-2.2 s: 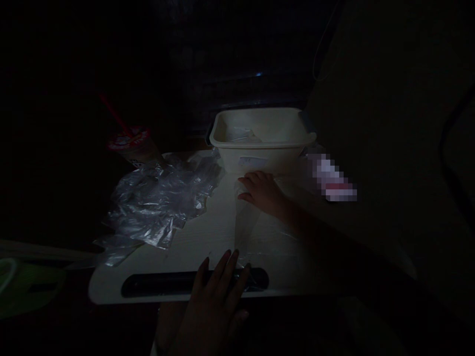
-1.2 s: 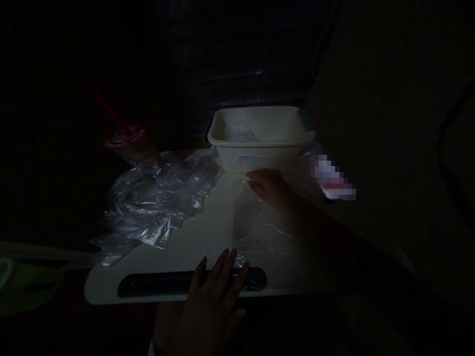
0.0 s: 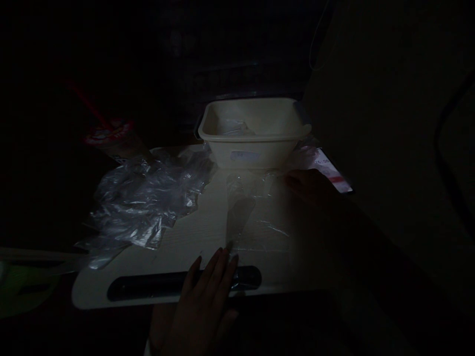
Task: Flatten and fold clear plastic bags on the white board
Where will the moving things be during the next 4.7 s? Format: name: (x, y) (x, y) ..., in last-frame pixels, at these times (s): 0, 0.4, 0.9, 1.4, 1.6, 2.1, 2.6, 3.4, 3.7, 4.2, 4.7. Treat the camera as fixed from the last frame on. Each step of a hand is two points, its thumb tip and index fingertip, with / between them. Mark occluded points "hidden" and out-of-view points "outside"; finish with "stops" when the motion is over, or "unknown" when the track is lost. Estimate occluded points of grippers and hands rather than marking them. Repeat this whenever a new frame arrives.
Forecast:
left hand: (220, 298)/(238, 262) (226, 298)/(236, 261) (267, 303)/(285, 279) (280, 278)/(288, 253) (284, 283)/(289, 261) (285, 283)/(298, 264) (257, 215)/(264, 201) (254, 215)/(255, 200) stops
right hand: (286, 179)/(286, 186) (287, 187)/(288, 194) (294, 188)/(292, 187) unknown

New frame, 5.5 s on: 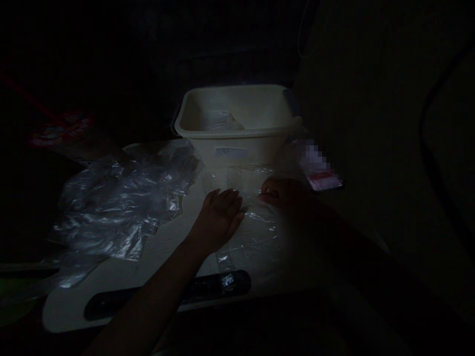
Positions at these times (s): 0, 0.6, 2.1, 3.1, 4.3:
clear plastic bag: (249, 229) (249, 231) (249, 230) (244, 228) (246, 246)
left hand: (242, 215)/(244, 200) (256, 226)/(259, 206) (258, 212)/(263, 200) (211, 192)/(223, 184) (217, 292)/(226, 265)
right hand: (260, 199)/(263, 196) (262, 202)/(262, 195) (267, 220)/(275, 212) (265, 195)/(256, 195) (280, 299)/(268, 279)

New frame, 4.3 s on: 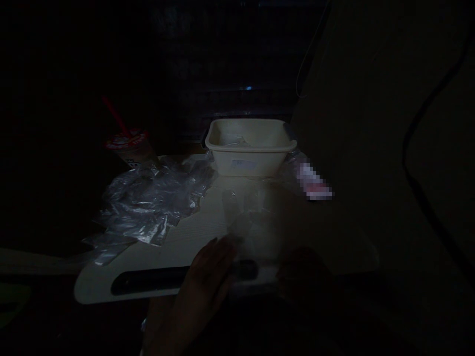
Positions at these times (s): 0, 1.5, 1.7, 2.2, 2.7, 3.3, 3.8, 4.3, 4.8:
clear plastic bag: (254, 237) (257, 225) (254, 226) (253, 230) stops
left hand: (228, 275)/(238, 250) (230, 242)/(234, 237) (230, 246)/(231, 232) (227, 245)/(231, 230) (226, 250)/(230, 235) (230, 238)/(233, 225) (242, 239)/(242, 216) (240, 240)/(236, 219) (240, 242)/(237, 219)
right hand: (282, 282)/(272, 266) (287, 240)/(280, 241) (286, 235)/(280, 236) (282, 231)/(277, 234) (279, 228)/(274, 230) (277, 225)/(273, 217) (276, 224)/(272, 218) (277, 224)/(273, 219) (248, 234)/(244, 214)

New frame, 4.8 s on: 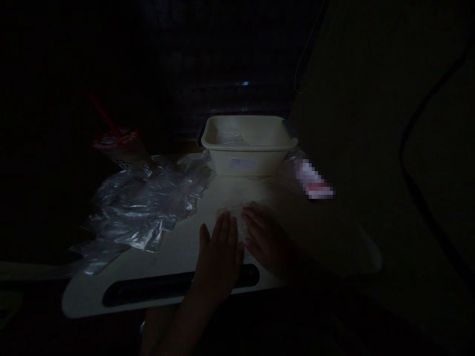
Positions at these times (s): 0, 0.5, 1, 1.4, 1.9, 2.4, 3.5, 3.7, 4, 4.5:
left hand: (240, 245)/(236, 221) (243, 245)/(233, 220) (243, 246)/(233, 220) (239, 235)/(234, 213) (239, 237)/(232, 214) unknown
right hand: (249, 238)/(244, 216) (253, 239)/(249, 213) (260, 230)/(258, 208) (260, 230)/(257, 208) (260, 230)/(258, 208) (260, 230)/(258, 207) (262, 227)/(258, 207) (262, 226)/(258, 206) (271, 214)/(267, 195) (267, 219)/(262, 207)

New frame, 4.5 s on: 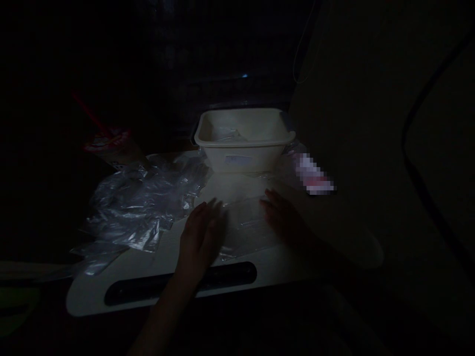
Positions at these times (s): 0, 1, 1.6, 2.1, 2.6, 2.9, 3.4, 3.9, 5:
clear plastic bag: (243, 225) (244, 222) (245, 218) (237, 196) (232, 192) (230, 195) (229, 192) (229, 193) (236, 197)
left hand: (212, 225)/(216, 204) (256, 249)/(265, 237) (255, 247)/(263, 236) (211, 186)/(211, 187) (223, 186)/(227, 188) (221, 188)/(225, 188) (217, 189)/(222, 188) unknown
right hand: (264, 217)/(259, 204) (269, 212)/(261, 200) (274, 208)/(265, 198) (279, 167)/(248, 181) (247, 179)/(241, 183) (243, 188)/(243, 191) (247, 180)/(247, 190) (248, 182)/(247, 191) (258, 178)/(255, 182)

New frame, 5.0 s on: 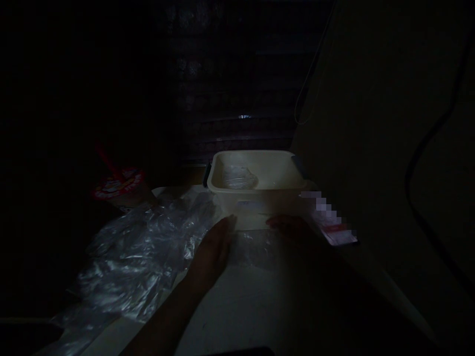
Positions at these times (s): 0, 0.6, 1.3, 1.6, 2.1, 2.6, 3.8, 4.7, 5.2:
left hand: (229, 241)/(234, 221) (236, 256)/(239, 234) unknown
right hand: (274, 225)/(269, 227) (238, 266)/(235, 234) (245, 260)/(247, 232) (253, 252)/(260, 227) stops

